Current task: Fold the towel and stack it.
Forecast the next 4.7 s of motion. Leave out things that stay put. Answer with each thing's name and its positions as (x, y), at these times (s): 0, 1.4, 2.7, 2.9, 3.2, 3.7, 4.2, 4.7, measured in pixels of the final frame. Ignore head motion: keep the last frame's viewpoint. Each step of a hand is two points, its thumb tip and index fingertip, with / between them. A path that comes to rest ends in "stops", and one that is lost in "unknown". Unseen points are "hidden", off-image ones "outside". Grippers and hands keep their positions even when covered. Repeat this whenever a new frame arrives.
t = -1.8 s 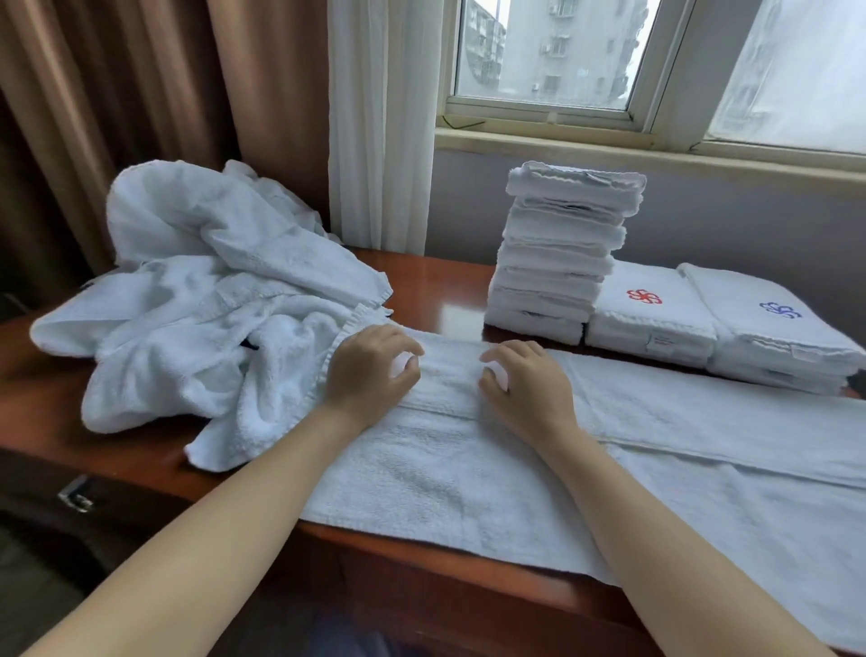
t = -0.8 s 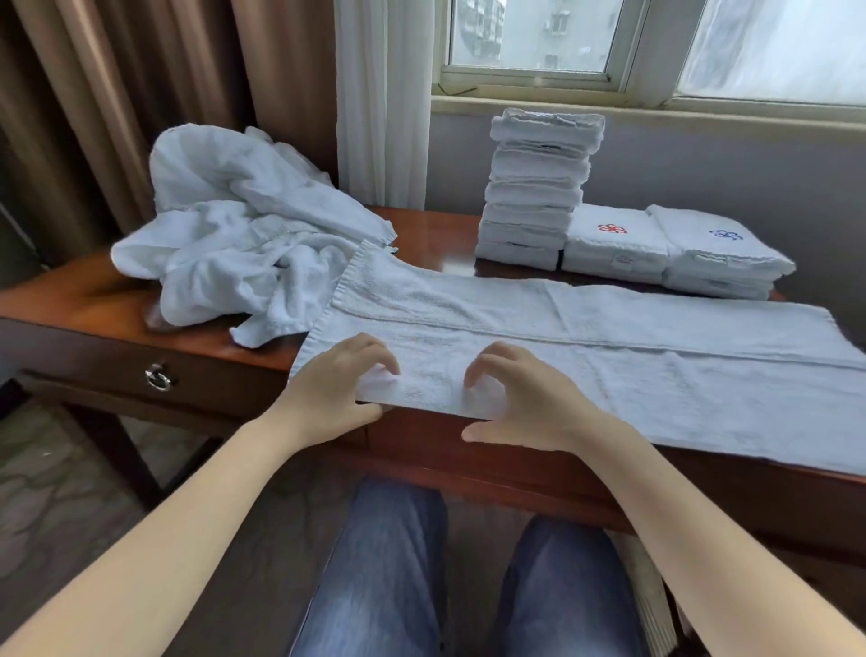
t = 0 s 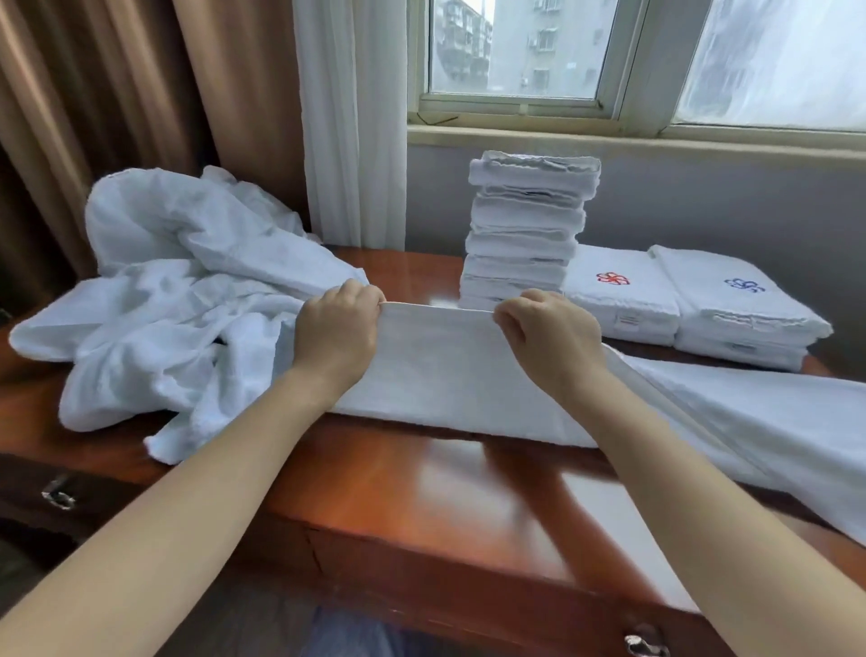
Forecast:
white towel with blue flower logo: (595, 400) (545, 412) (541, 410) (538, 411) (524, 410) (575, 422) (575, 422) (570, 412)
left hand: (365, 305)/(369, 308) (513, 362)/(523, 337) (700, 409)/(738, 402) (742, 438)/(751, 421) (759, 458)/(757, 420) (527, 387)/(537, 371) (347, 363)/(332, 331) (350, 354)/(339, 344)
right hand: (514, 309)/(508, 324) (574, 389)/(565, 364) (853, 443)/(811, 409) (786, 443)/(778, 416) (788, 439)/(786, 408) (591, 395)/(590, 357) (413, 379)/(420, 349) (408, 390)/(417, 353)

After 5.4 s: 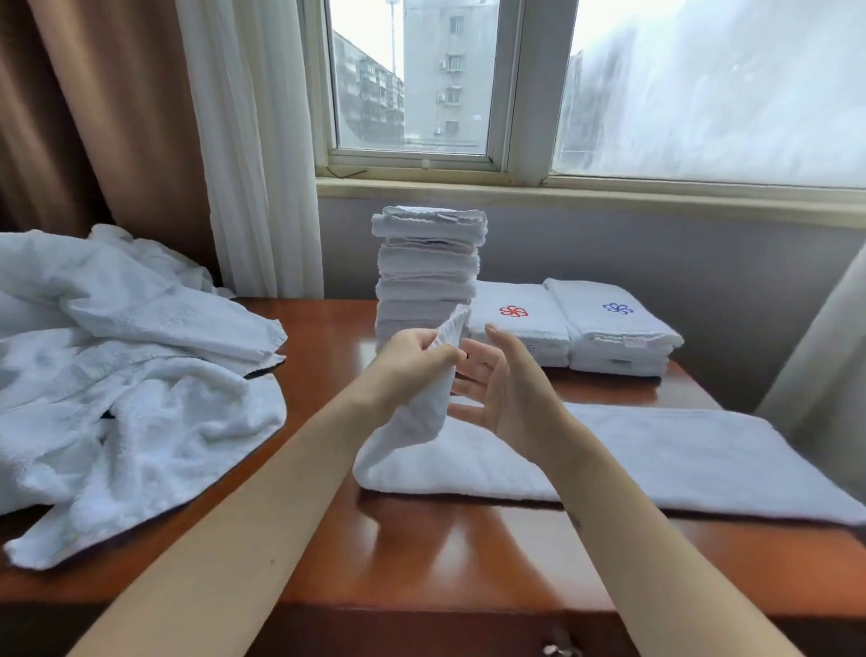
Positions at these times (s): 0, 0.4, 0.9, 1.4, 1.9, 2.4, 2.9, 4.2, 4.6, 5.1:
white towel with blue flower logo: (582, 454) (633, 457) (601, 453) (595, 452) (490, 440) (485, 440) (437, 438) (456, 440) (373, 434) (353, 440)
left hand: (461, 353)/(472, 357) (498, 385)/(515, 406) (437, 387)/(445, 361) (444, 408)/(440, 379) (349, 409)/(350, 379) (327, 411)/(330, 384) (548, 427)/(541, 396) (473, 298)/(504, 326) (323, 359)/(339, 361) (273, 410)/(294, 393)
right hand: (482, 329)/(452, 341) (504, 412)/(523, 382) (497, 390)/(494, 346) (474, 430)/(485, 392) (373, 427)/(390, 390) (402, 431)/(415, 399) (585, 426)/(582, 405) (487, 352)/(510, 291) (363, 384)/(356, 300) (348, 405)/(368, 372)

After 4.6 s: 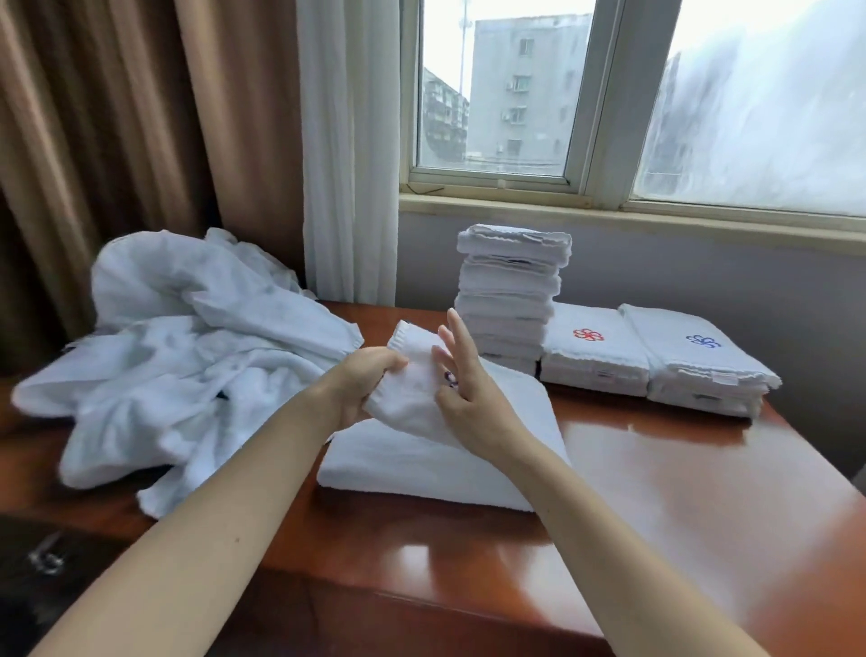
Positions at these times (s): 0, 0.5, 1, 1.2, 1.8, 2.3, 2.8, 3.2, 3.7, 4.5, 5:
white towel with blue flower logo: (447, 440) (423, 444) (427, 444) (433, 447) (442, 454) (485, 473) (507, 487) (542, 484) (653, 332) (598, 315) (584, 316)
left hand: (408, 363)/(421, 367) (357, 407)/(375, 393) (378, 394)/(401, 355) (403, 403)/(416, 387) (412, 414)/(424, 387) (466, 454)/(435, 430) (474, 518)/(473, 436) (493, 505)/(507, 437) (623, 321)/(642, 262) (587, 319)/(589, 326) (588, 357)/(594, 320)
right hand: (446, 391)/(446, 311) (424, 410)/(441, 380) (440, 411)/(453, 388) (449, 419)/(459, 396) (481, 412)/(471, 404) (550, 446)/(566, 417) (555, 495)/(550, 445) (608, 495)/(577, 423) (724, 344)/(720, 279) (632, 327)/(618, 319) (630, 327)/(622, 330)

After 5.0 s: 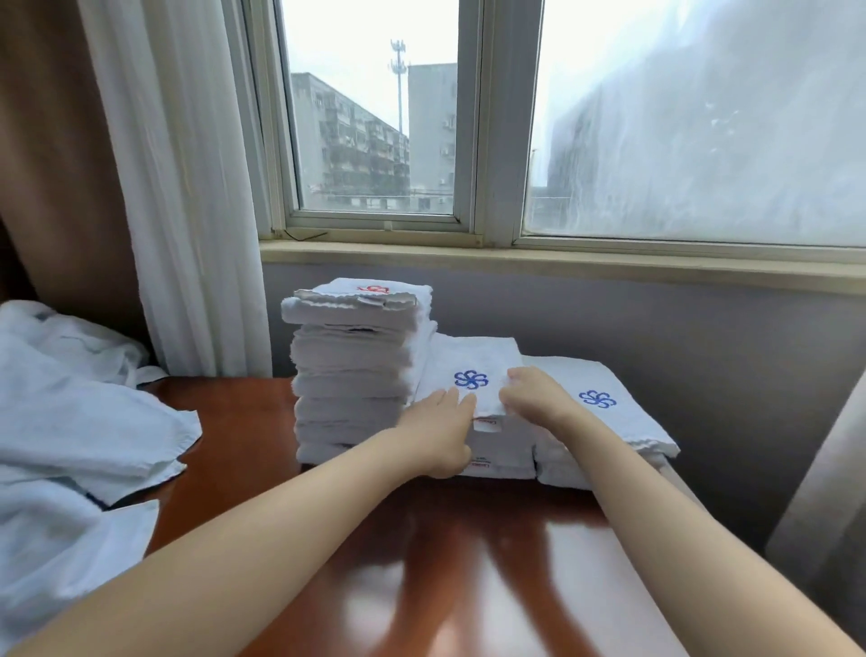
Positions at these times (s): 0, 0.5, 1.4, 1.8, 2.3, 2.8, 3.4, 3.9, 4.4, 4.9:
white towel with red flower logo: (81, 420) (81, 420) (81, 420) (45, 400) (30, 391) (28, 504) (62, 588) (62, 588) outside outside
left hand: (460, 443)/(469, 390) (323, 562)/(345, 487) outside outside outside outside outside/(44, 480) outside outside outside
right hand: (511, 396)/(503, 399) (397, 537)/(374, 479) outside (31, 458)/(40, 438) (23, 337)/(23, 349) outside (126, 530)/(154, 484) (35, 497)/(140, 423) outside outside/(4, 505)

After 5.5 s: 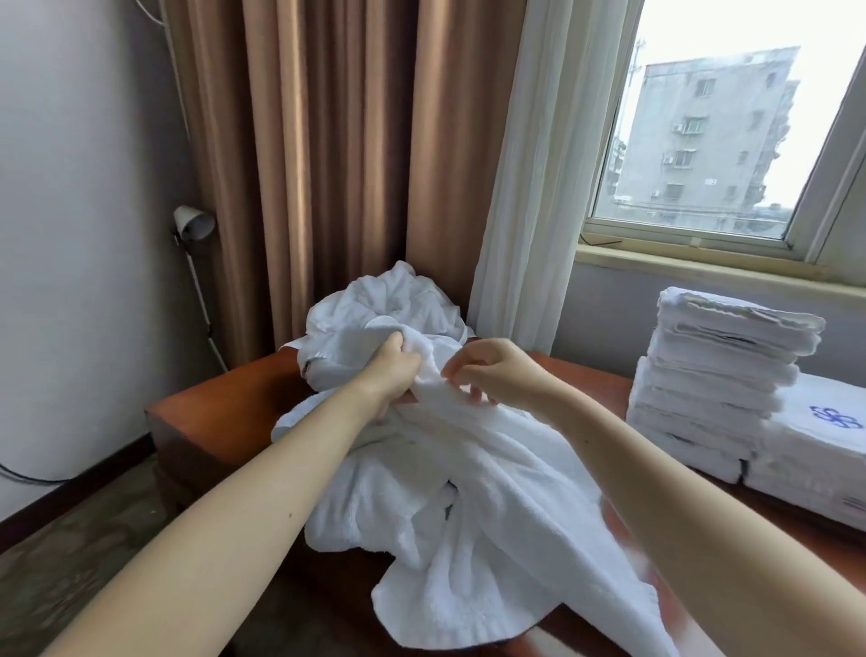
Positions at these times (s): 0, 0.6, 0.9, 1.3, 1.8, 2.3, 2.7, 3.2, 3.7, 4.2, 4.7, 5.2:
white towel with red flower logo: (460, 427) (380, 397) (370, 370) (478, 292) outside outside (797, 522) outside (702, 587) (737, 643) (681, 634) (741, 435)
left hand: (412, 358)/(424, 351) (360, 260)/(360, 264) (387, 210)/(394, 215) (452, 135)/(432, 168) (816, 146)/(823, 156) outside (762, 393)/(703, 405) outside/(860, 602) outside (788, 525)/(797, 518) (684, 583)/(667, 558) (711, 323)/(729, 309)
right hand: (460, 375)/(442, 375) (438, 258)/(431, 253) (395, 271)/(389, 281) (573, 101)/(564, 112) outside outside outside outside outside outside outside outside

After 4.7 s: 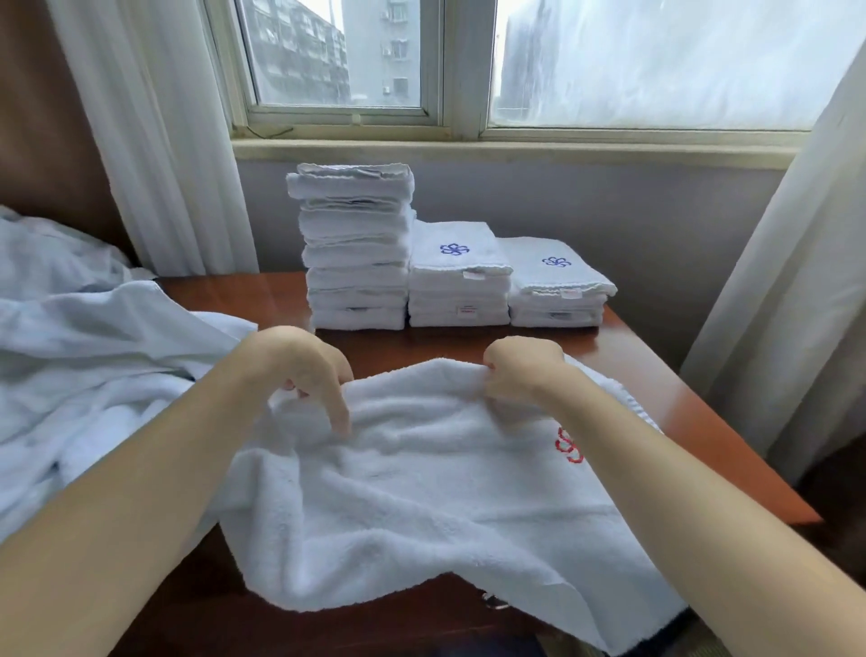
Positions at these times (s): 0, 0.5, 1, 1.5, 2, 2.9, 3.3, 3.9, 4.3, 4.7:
white towel with red flower logo: (365, 467) (332, 285) (359, 436) (404, 444) (436, 433) (423, 408) (418, 437) (384, 409) (401, 407) (398, 412)
left hand: (343, 431)/(337, 416) (256, 180)/(272, 161) (410, 398)/(394, 392) (471, 386)/(472, 382) (475, 353)/(498, 334) (466, 302)/(484, 301) (483, 367)/(498, 356) (507, 420)/(511, 404) (542, 403)/(553, 386) (558, 377)/(564, 333)
right hand: (497, 379)/(500, 380) (514, 189)/(519, 191) (493, 424)/(499, 427) (569, 374)/(544, 359) (556, 363)/(537, 330) (573, 301)/(555, 292) (612, 354)/(595, 348) (572, 388)/(578, 407) (591, 391)/(589, 368) (586, 363)/(582, 341)

